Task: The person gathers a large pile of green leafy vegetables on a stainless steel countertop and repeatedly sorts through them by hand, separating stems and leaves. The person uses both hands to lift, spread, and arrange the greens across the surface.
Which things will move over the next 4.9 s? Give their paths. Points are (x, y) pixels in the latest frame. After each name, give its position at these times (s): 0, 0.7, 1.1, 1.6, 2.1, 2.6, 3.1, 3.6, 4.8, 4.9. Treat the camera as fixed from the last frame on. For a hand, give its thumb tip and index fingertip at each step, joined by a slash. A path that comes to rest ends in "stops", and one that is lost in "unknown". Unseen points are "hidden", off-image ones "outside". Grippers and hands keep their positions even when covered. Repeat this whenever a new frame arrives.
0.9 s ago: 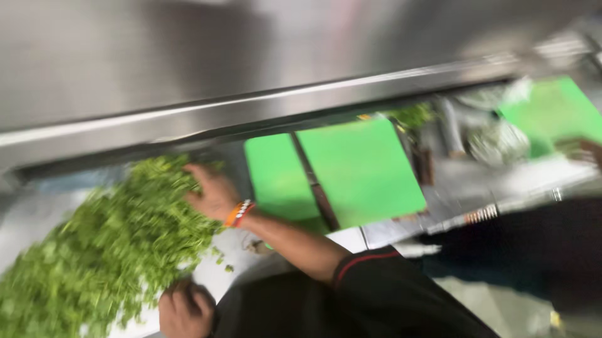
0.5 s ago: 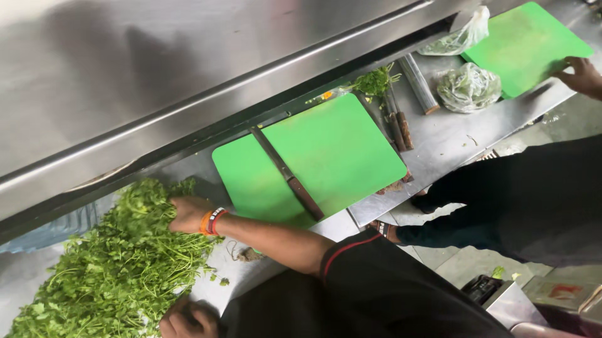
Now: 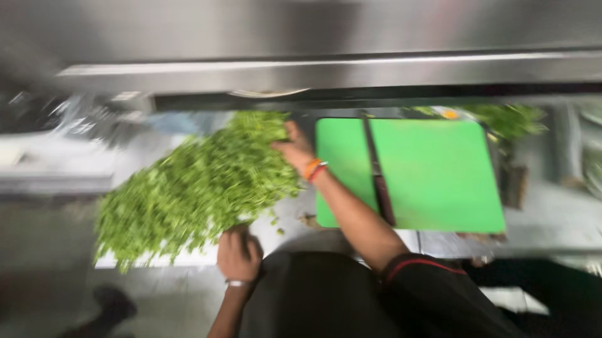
left hand: (247, 237)/(245, 226) (241, 235)/(234, 228) (243, 236)/(236, 230) (238, 231)/(230, 228) (238, 231)/(231, 227) (253, 212)/(248, 205) (281, 152)/(284, 162) (270, 157)/(267, 153) (237, 223)/(224, 221) (237, 223)/(225, 222)
right hand: (269, 142)/(281, 121) (290, 139)/(294, 131) (292, 146)/(296, 134) (293, 139)/(295, 128) (284, 122)/(284, 118) (296, 139)/(295, 140) (293, 158)/(296, 157) (325, 146)/(320, 144) (222, 172)/(226, 160) (238, 153)/(239, 145)

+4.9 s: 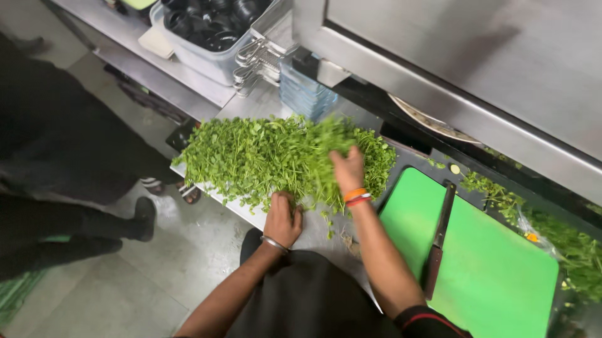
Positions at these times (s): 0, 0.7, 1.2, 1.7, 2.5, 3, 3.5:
right hand: (332, 152)/(336, 146) (327, 166)/(329, 154) (343, 162)/(347, 151) (330, 163)/(331, 153) (329, 166)/(317, 161) (345, 157)/(342, 153) (401, 167)/(399, 167)

